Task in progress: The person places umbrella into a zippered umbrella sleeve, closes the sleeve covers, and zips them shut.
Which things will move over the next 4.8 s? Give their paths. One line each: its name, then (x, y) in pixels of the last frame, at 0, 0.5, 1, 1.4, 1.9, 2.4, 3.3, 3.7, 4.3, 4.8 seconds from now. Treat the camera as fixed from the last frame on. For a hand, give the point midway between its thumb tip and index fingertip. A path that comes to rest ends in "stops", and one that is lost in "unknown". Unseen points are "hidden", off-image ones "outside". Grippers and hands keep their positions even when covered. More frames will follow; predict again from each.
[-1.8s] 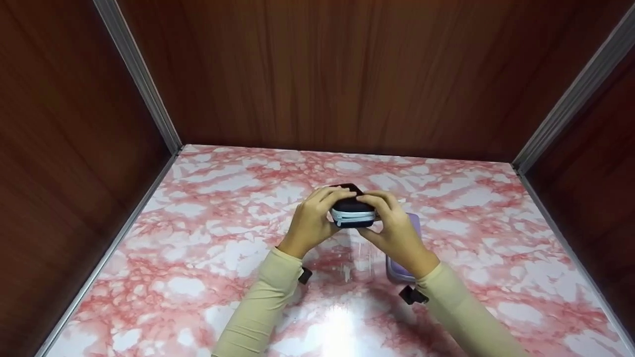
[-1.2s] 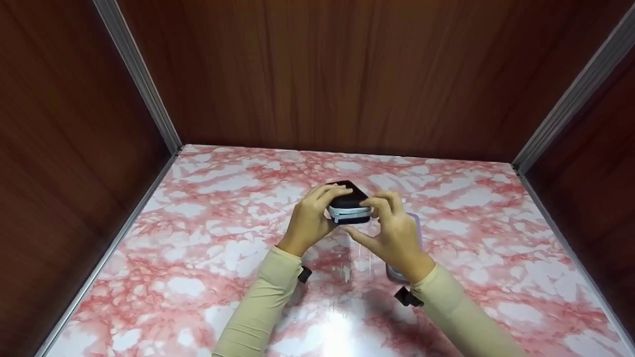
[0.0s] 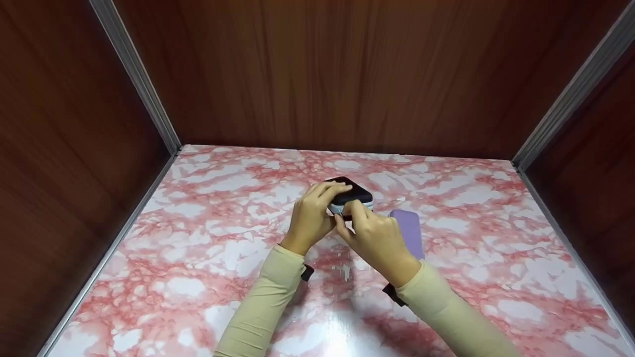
right hand: (349, 214) (354, 214) (356, 213) (360, 211) (363, 212) (366, 210) (371, 209) stops

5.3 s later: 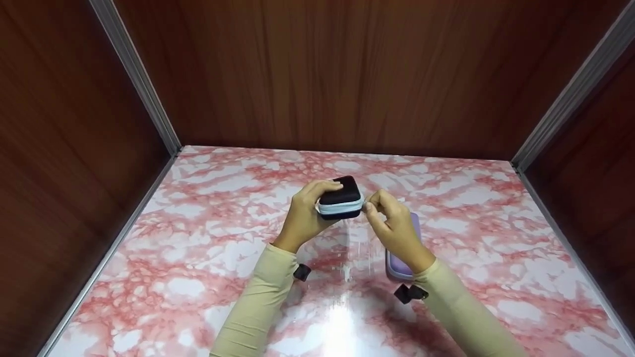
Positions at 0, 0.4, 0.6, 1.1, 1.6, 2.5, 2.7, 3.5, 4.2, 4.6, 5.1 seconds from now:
black zippered umbrella case with light blue zipper: (338, 197) (335, 197) (336, 198) (343, 206) (346, 202) (344, 211) (345, 209) (346, 209) (353, 204) (354, 201) (352, 197)
left hand: (348, 197) (345, 196) (344, 197) (345, 204) (340, 194) (339, 208) (338, 206) (339, 205) (345, 203) (346, 198) (343, 195)
right hand: (374, 205) (372, 203) (370, 199) (364, 200) (367, 203) (367, 210) (367, 206) (361, 208) (338, 213) (335, 211) (333, 209)

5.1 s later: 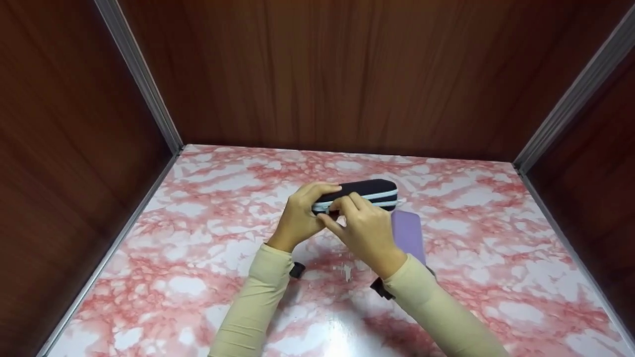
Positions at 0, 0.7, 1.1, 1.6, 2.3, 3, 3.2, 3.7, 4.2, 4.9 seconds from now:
right hand: (335, 209) (340, 210) (344, 210) (344, 211) (343, 211) (350, 209) (351, 209) (359, 208) (363, 208) (369, 210)

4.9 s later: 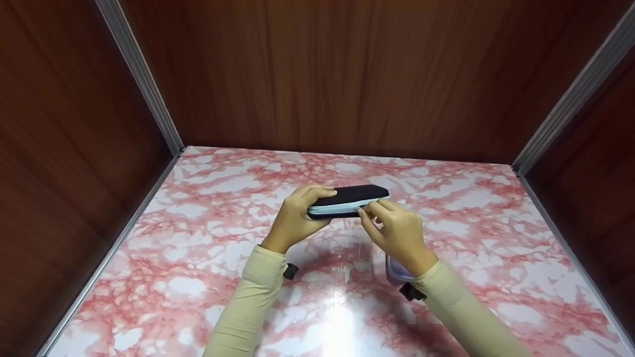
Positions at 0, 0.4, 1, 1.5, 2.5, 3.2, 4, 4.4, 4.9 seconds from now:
black zippered umbrella case with light blue zipper: (347, 201) (348, 203) (343, 201) (342, 200) (343, 198) (343, 195) (343, 192) stops
left hand: (339, 201) (339, 202) (334, 200) (331, 199) (330, 194) (327, 191) stops
right hand: (368, 211) (371, 214) (378, 209) (382, 207) (386, 206) (388, 204) (392, 198) (393, 195) (389, 191)

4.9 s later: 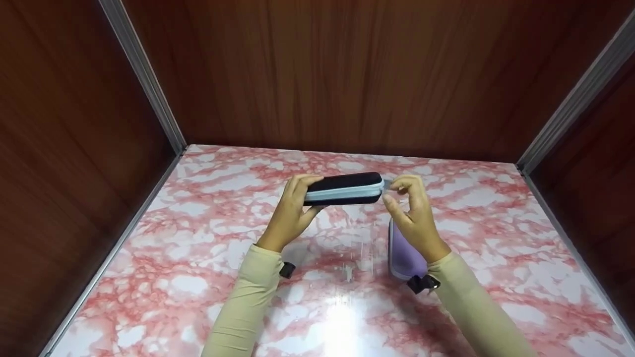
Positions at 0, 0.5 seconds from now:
right hand: (391, 190) (378, 194)

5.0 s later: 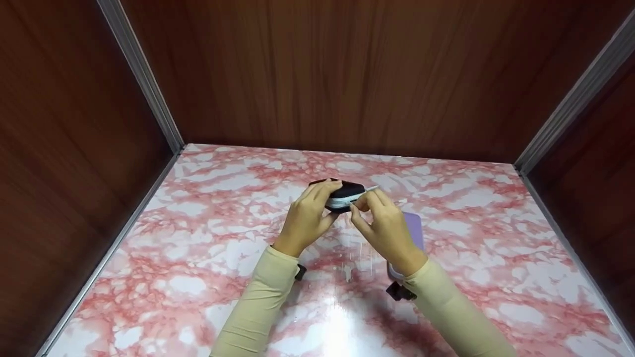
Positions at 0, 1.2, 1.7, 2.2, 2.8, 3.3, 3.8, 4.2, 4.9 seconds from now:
right hand: (361, 205) (371, 202) stops

